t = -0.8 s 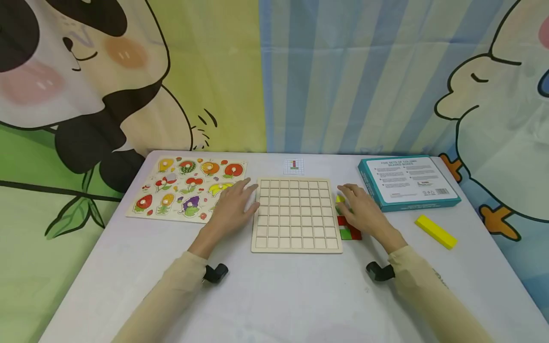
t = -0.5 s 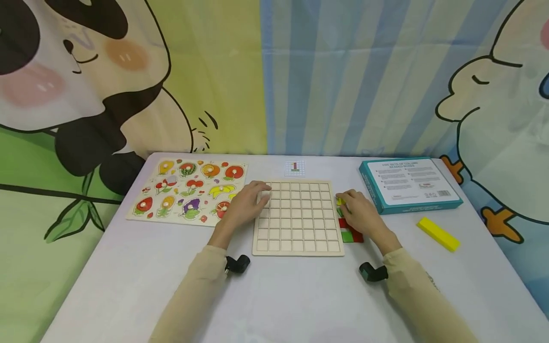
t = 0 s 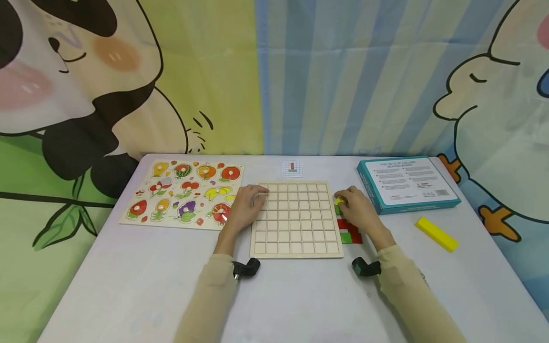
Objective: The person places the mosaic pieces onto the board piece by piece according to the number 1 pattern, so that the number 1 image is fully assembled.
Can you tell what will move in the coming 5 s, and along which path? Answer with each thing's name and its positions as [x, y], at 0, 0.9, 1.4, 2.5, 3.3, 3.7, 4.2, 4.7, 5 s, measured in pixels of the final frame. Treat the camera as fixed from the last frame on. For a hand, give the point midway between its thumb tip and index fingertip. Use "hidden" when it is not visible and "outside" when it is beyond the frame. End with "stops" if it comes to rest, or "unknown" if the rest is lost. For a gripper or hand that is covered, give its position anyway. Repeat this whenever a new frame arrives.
yellow triangular mosaic tile: [338, 201] [323, 200] [299, 197] [281, 197] stops
left hand: [265, 195] [270, 204] stops
right hand: [336, 201] [323, 196] [300, 193] [282, 194] [286, 193] [304, 198] [331, 213] [346, 226] [351, 235]

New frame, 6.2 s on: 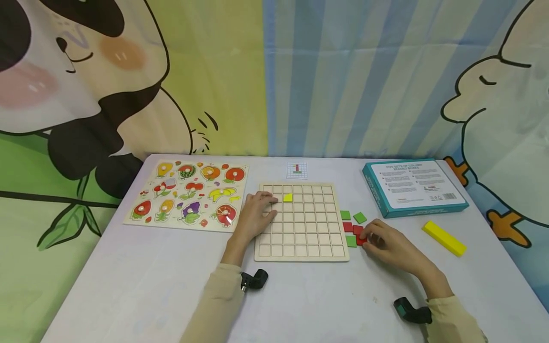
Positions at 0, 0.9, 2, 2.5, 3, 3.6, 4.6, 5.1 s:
red square mosaic tile: [361, 240] [329, 208] [301, 199] stops
right hand: [361, 246] [330, 214] [302, 201] [297, 200] [296, 201] [306, 204] [339, 218] [353, 226]

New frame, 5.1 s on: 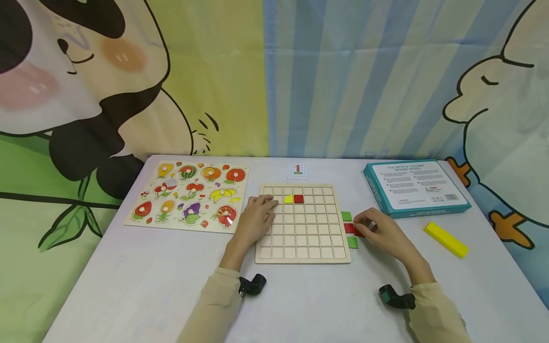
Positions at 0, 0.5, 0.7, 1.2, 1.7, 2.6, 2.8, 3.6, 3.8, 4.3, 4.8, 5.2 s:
red square mosaic tile: [359, 232] [359, 231] [359, 231] [359, 231] [357, 225] [326, 215] [323, 212] [301, 208] stops
right hand: [354, 227] [357, 237] [357, 238] [357, 237] [353, 229] [322, 218] [318, 216] [298, 211] [295, 212] [295, 212] [299, 211] [312, 213]

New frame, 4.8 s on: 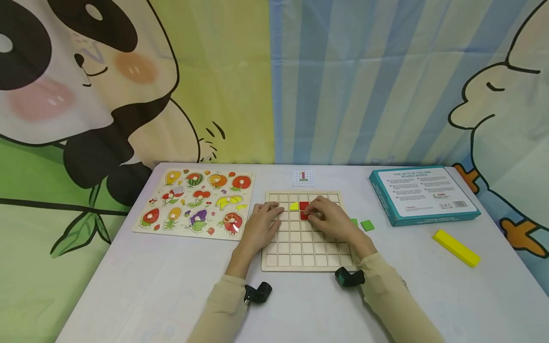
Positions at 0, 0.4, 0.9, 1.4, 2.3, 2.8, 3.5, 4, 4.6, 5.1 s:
red square mosaic tile: [355, 234] [355, 234] [355, 234] [355, 234] [359, 235] [359, 235] [350, 231] [334, 229] [317, 225] [309, 224]
right hand: [305, 217] [318, 219] [334, 224] [351, 233] [358, 238] [360, 239] [350, 236] [335, 234] [318, 230] [309, 227]

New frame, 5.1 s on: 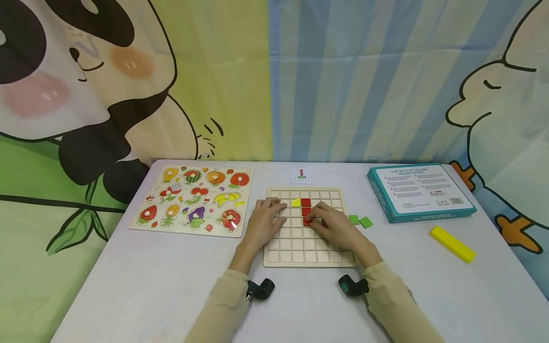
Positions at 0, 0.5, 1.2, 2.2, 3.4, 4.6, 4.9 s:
green square mosaic tile: hidden hidden hidden [361, 245] [361, 239] [322, 229] [315, 227]
right hand: [307, 224] [307, 224] [334, 226] [357, 248] [358, 243] [318, 231] [310, 230]

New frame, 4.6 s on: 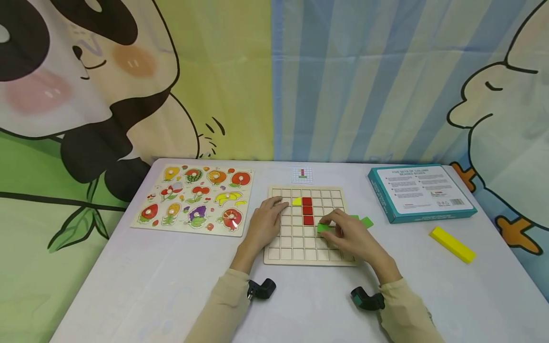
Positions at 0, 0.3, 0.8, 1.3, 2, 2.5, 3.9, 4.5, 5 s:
green square mosaic tile: [323, 229] [316, 227] [304, 227] [298, 229] stops
right hand: [319, 231] [311, 230] [299, 230] [294, 231] [295, 232] [294, 232] [347, 215] [352, 221] [354, 219]

